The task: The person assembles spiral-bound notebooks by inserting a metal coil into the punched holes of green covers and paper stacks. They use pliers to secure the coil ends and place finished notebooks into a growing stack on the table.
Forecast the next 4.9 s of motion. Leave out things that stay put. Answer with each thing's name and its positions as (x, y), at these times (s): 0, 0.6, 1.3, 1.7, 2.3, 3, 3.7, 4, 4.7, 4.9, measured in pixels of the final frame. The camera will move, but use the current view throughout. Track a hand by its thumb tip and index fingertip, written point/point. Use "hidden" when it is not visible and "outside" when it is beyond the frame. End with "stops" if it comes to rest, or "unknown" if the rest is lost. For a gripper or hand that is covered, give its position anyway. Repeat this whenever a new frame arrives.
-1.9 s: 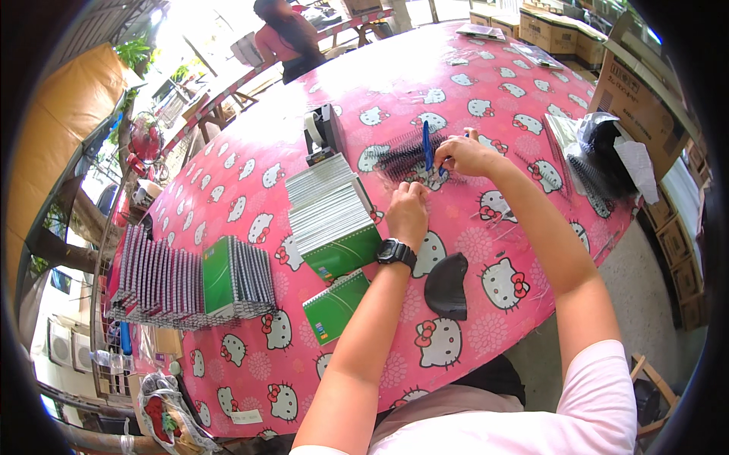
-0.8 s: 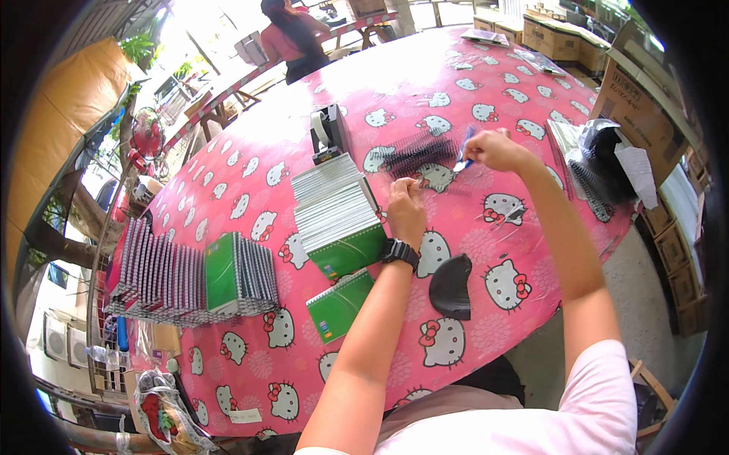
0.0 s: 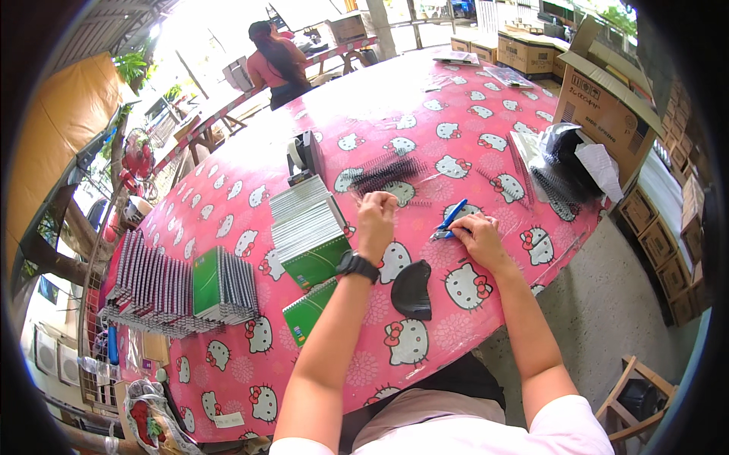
curved black rubber piece: (411, 290) (411, 290) (411, 290) (411, 290) (411, 290) (411, 290) (411, 290) (411, 290) (415, 294) (416, 242)
green notebook: (306, 314) (306, 314) (312, 314) (328, 320) (320, 319) (316, 311) (313, 311) (314, 313) (312, 320) (312, 320)
black spiral coil: hidden hidden hidden hidden (397, 192) (367, 266) (375, 289) (376, 290) (383, 303) (385, 310)
short coil offcut: (399, 202) (192, 437) hidden hidden hidden hidden hidden hidden hidden hidden
left hand: (393, 198)/(390, 197) (200, 441)/(206, 444) (305, 317)/(291, 295) (322, 332)/(305, 307) (316, 327)/(317, 313) (338, 309)/(330, 293) (339, 308)/(330, 301) (341, 306)/(331, 302) (358, 310)/(350, 303) (358, 312)/(351, 306)
right hand: (454, 230)/(453, 231) (468, 223)/(465, 220) (473, 220)/(471, 215) (471, 221)/(468, 216) (399, 196)/(394, 190) (359, 275)/(348, 263) (371, 297)/(360, 292) (368, 294)/(354, 289) (423, 279)/(403, 267) (432, 244)/(432, 227)

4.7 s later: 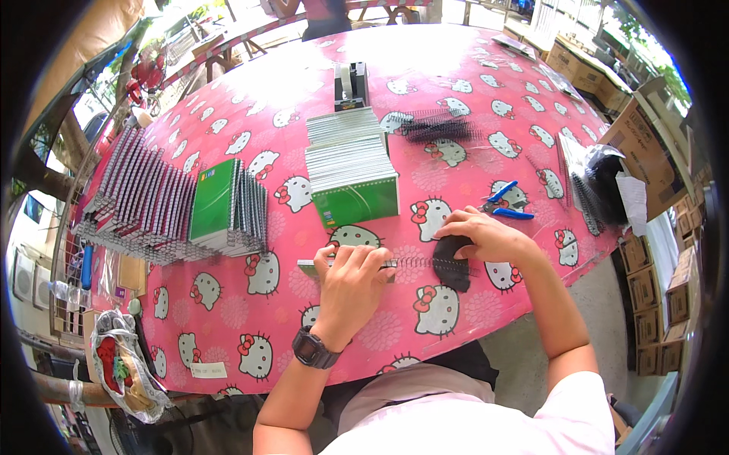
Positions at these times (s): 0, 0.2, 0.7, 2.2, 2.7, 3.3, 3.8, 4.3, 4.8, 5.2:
curved black rubber piece: (451, 260) (462, 206) (448, 239) (401, 249) (361, 259) (431, 234) (428, 239) (425, 243) stops
green notebook: (347, 270) (347, 269) (348, 280) (374, 274) (378, 275) (390, 266) (383, 266) (386, 277) (342, 250) (214, 200)
green notebook: (357, 204) (357, 204) (357, 204) (357, 204) (357, 204) (357, 204) (357, 204) (357, 204) (357, 204) (373, 202)
black spiral coil: (424, 263) (424, 271) (428, 284) (414, 279) (394, 274) (392, 251) (384, 243) (378, 248) (340, 222) (241, 190)
left hand: (395, 266)/(385, 256) (395, 268)/(386, 260) (371, 288)/(356, 277) (370, 278)/(343, 258) (372, 277)/(345, 257) (371, 261)/(351, 249) (360, 249)/(358, 238) (367, 256)/(360, 245) (285, 227)/(270, 216) (194, 228)/(186, 225)
right hand: (457, 246)/(441, 228) (473, 212)/(476, 195) (459, 266)/(438, 227) (410, 240)/(389, 244) (377, 250)/(366, 248) (418, 245)/(419, 204) (368, 253)/(368, 231) (361, 262)/(377, 244) (377, 225)/(380, 191) (397, 196)/(400, 164)

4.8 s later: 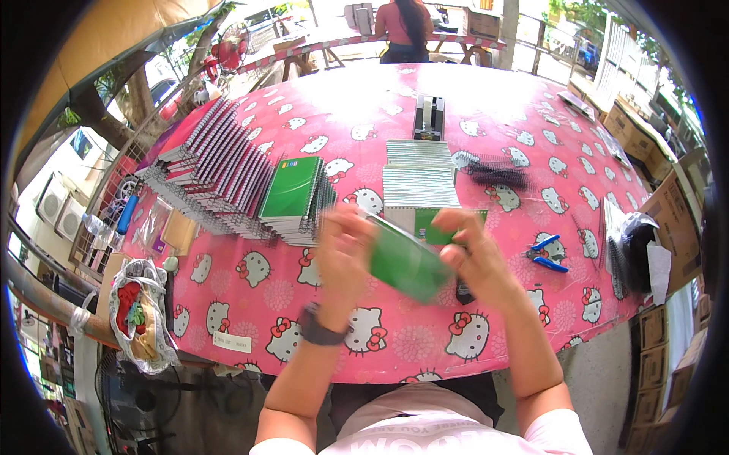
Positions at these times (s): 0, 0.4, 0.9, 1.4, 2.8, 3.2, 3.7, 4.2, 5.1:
curved black rubber piece: (464, 291) (464, 291) (464, 291) (464, 291) (464, 291) (464, 291) (464, 291) (464, 291) (466, 276)
green notebook: (404, 260) (289, 188) stops
green notebook: (439, 224) (434, 228) (418, 211) (396, 270) (400, 243) (394, 251) (398, 251) (398, 250) (396, 258)
black spiral coil: (408, 237) (316, 187) stops
black spiral coil: hidden hidden hidden hidden (579, 251) (477, 234) (470, 248) (467, 248) (461, 280)
left hand: (362, 227)/(350, 214) (265, 207)/(256, 202) (331, 220)/(300, 193) (383, 277)/(363, 243) (414, 244)/(429, 234) (419, 251)/(426, 243) (420, 252)/(428, 247) (424, 251)/(426, 244) (441, 274)/(434, 262)
right hand: (441, 245)/(449, 217) (455, 228)/(464, 200) (434, 218)/(439, 205) (408, 255)/(411, 249) (571, 254)/(574, 247) (476, 241)/(473, 226) (464, 256)/(461, 244) (460, 260)/(457, 244) (486, 292)/(462, 262)

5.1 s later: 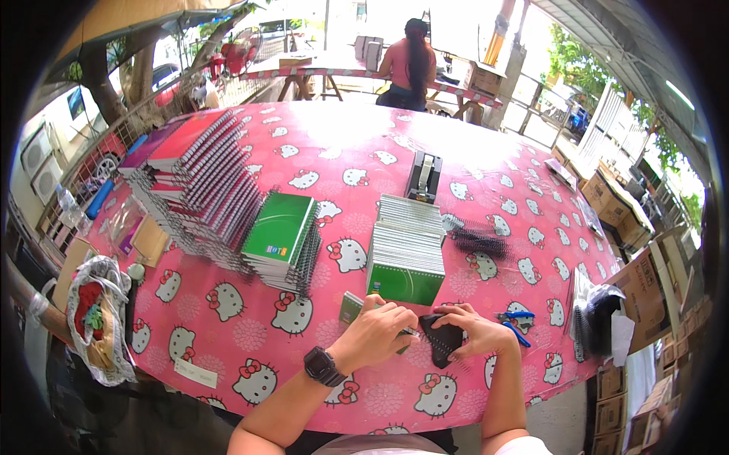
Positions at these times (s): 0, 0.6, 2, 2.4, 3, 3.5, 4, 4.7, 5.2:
curved black rubber piece: (441, 339) (442, 329) (418, 329) (424, 326) (409, 325) (477, 304) stops
green notebook: (379, 320) (377, 326) (385, 329) (391, 339) (400, 343) (415, 334) (428, 342) (421, 337) (265, 220)
green notebook cover: (404, 286) (404, 286) (404, 286) (404, 286) (404, 286) (404, 286) (404, 286) (404, 286) (412, 323)
black spiral coil: (437, 345) (434, 355) (417, 355) (411, 349) (410, 345) (419, 322) (427, 325) (414, 332) (273, 217)
left hand: (418, 337)/(413, 326) (393, 338)/(388, 320) (389, 335)/(364, 285) (390, 341)/(376, 311) (398, 343)/(382, 319) (394, 318)/(391, 307) (421, 333)/(419, 321) (417, 333)/(411, 328) (293, 178)/(288, 173)
right hand: (456, 354)/(437, 325) (444, 358)/(440, 313) (430, 325)/(416, 319) (428, 326)/(414, 321) (427, 325)/(413, 314) (455, 307)/(469, 284) (429, 336)/(433, 317) (429, 338)/(431, 323) (426, 323)/(426, 305)

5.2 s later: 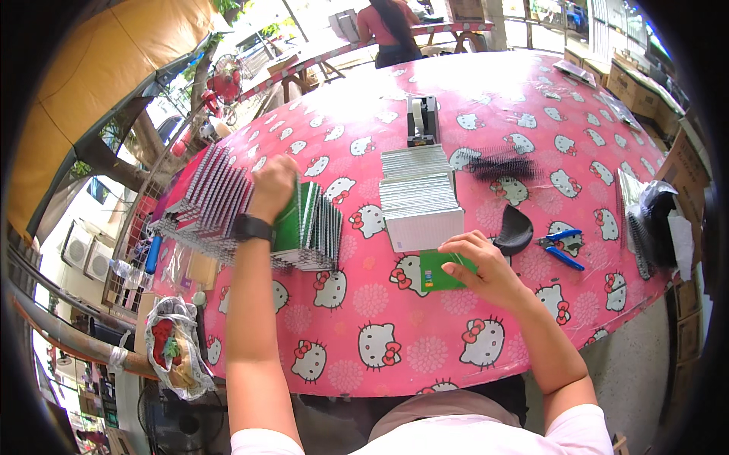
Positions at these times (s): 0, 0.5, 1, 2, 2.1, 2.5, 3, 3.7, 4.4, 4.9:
green notebook cover: (448, 270) (460, 271) (436, 244) (450, 262) (437, 264) (428, 260) (428, 260) (425, 266) (408, 271) (409, 271)
punched white paper stack: (425, 230) (439, 228) (434, 231) (445, 253) (438, 260) (427, 253) (429, 254) (426, 259) (410, 267) (412, 266)
black spiral coil: (300, 207) (317, 210) stops
black spiral coil: hidden hidden hidden hidden hidden (621, 220) (595, 229) (483, 239) (474, 258) (472, 264)
left hand: (303, 169)/(299, 166) (425, 221)/(427, 205) (427, 230)/(423, 219) (433, 265)/(438, 247) (428, 269)/(438, 254) (409, 266)/(427, 247) (421, 265)/(433, 246) (425, 266)/(430, 252) (431, 267)/(431, 259) (433, 268)/(429, 267)
right hand: (451, 265)/(450, 247) (468, 275)/(479, 246) (461, 259)/(469, 240) (449, 246)/(454, 251) (469, 227)/(473, 231) (612, 210)/(625, 208) (585, 228)/(594, 221) (477, 240)/(475, 224) (463, 268)/(457, 251) (459, 275)/(453, 261)

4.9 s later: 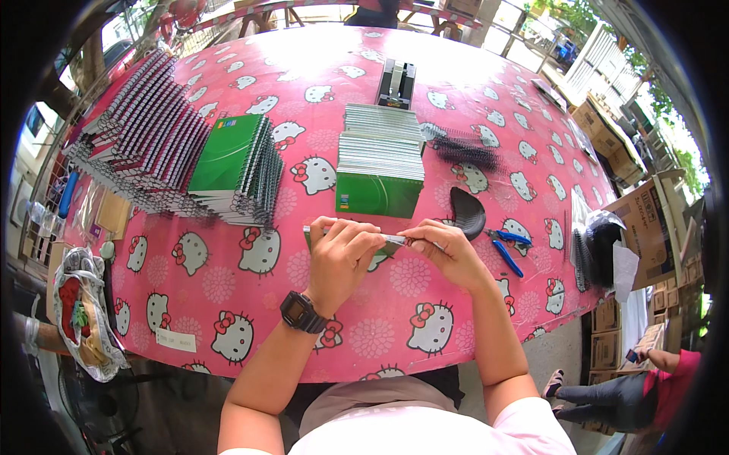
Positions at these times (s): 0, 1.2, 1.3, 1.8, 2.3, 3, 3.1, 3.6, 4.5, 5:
curved black rubber piece: (467, 212) (467, 212) (467, 212) (467, 212) (457, 208) (468, 223) (471, 237) (434, 249) (393, 252) (388, 249)
green notebook cover: (355, 243) (354, 244) (356, 245) (355, 244) (352, 247) (372, 262) (377, 268) (379, 266) (381, 266) (387, 266)
punched white paper stack: (358, 238) (356, 237) (358, 237) (357, 238) (354, 241) (372, 257) (377, 263) (379, 261) (377, 259) (385, 260)
black spiral coil: (425, 243) (421, 237) (422, 239) (413, 241) (429, 254) (437, 285) (437, 300) (420, 280) (391, 268) (396, 269)
left hand: (380, 243)/(378, 241) (390, 242)/(381, 233) (389, 244)/(382, 233) (387, 246)/(381, 231) (394, 252)/(394, 233) (385, 269)/(377, 256) (391, 277)/(384, 264) (395, 278)/(393, 225) (366, 255)/(358, 236) (357, 246)/(360, 231)
right hand: (408, 254)/(403, 237) (410, 247)/(400, 221) (408, 250)/(399, 222) (397, 244)/(391, 225) (435, 209)/(436, 177) (467, 253)/(452, 217) (494, 252)/(447, 237) (432, 259)/(417, 250) (412, 250)/(394, 246) (403, 247)/(388, 236)

